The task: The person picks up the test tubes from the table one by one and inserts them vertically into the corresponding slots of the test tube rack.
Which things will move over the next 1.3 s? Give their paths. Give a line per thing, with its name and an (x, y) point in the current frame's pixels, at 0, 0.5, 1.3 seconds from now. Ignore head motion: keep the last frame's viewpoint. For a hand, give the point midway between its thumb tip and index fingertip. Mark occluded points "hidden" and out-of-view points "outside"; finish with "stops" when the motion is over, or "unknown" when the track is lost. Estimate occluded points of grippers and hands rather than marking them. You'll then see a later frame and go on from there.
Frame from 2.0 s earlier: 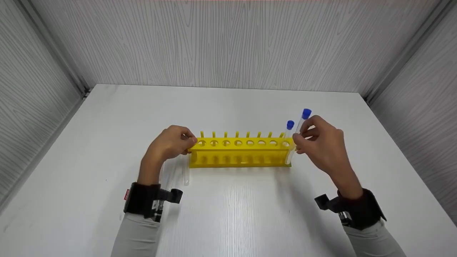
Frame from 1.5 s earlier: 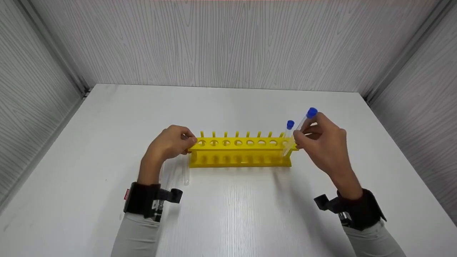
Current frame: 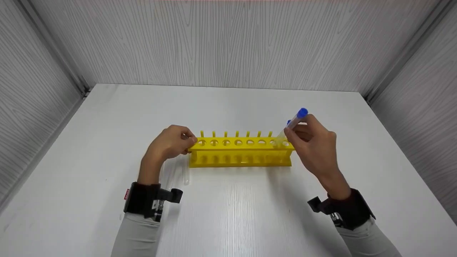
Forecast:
clear test tube with blue cap: (288, 128) (282, 132) (277, 137)
right hand: (285, 124) (278, 128) (274, 131)

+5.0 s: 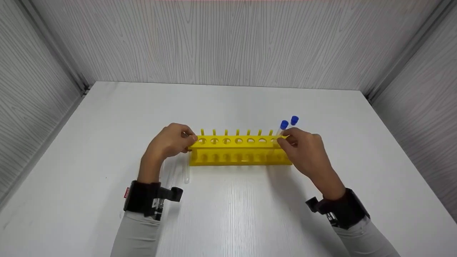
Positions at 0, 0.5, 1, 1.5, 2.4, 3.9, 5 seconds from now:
right hand: (276, 135) (290, 128) (302, 120) (300, 123) (289, 132) stops

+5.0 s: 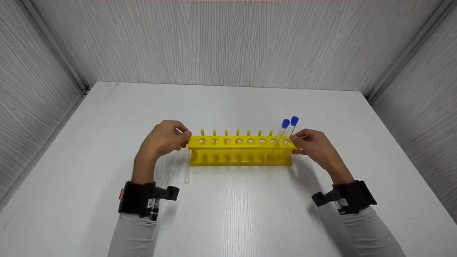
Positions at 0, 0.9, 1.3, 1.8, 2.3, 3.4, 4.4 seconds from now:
left hand: (187, 132) (160, 132) (157, 136) (157, 142) stops

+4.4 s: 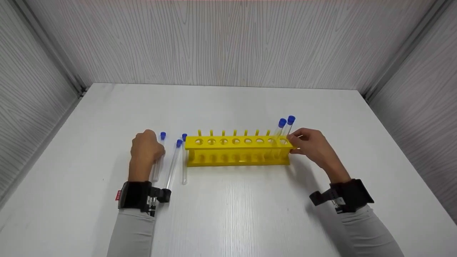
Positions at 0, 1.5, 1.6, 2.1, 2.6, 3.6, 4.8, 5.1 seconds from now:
clear test tube with blue cap: (159, 156) (162, 148) (162, 147) (167, 145) (178, 142) (195, 142) (200, 132) (199, 128)
left hand: (156, 143) (162, 139) (162, 138) (170, 138) (179, 135) (194, 133) (196, 125) (196, 121)

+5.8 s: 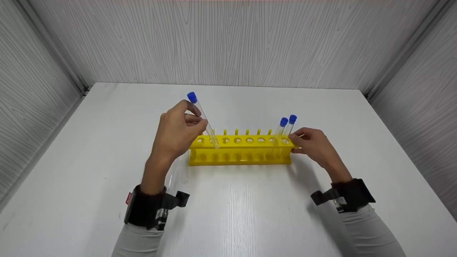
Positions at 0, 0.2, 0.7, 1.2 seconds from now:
clear test tube with blue cap: (204, 121) (204, 119) (213, 117) (221, 119)
left hand: (200, 116) (201, 114) (210, 111) (219, 112)

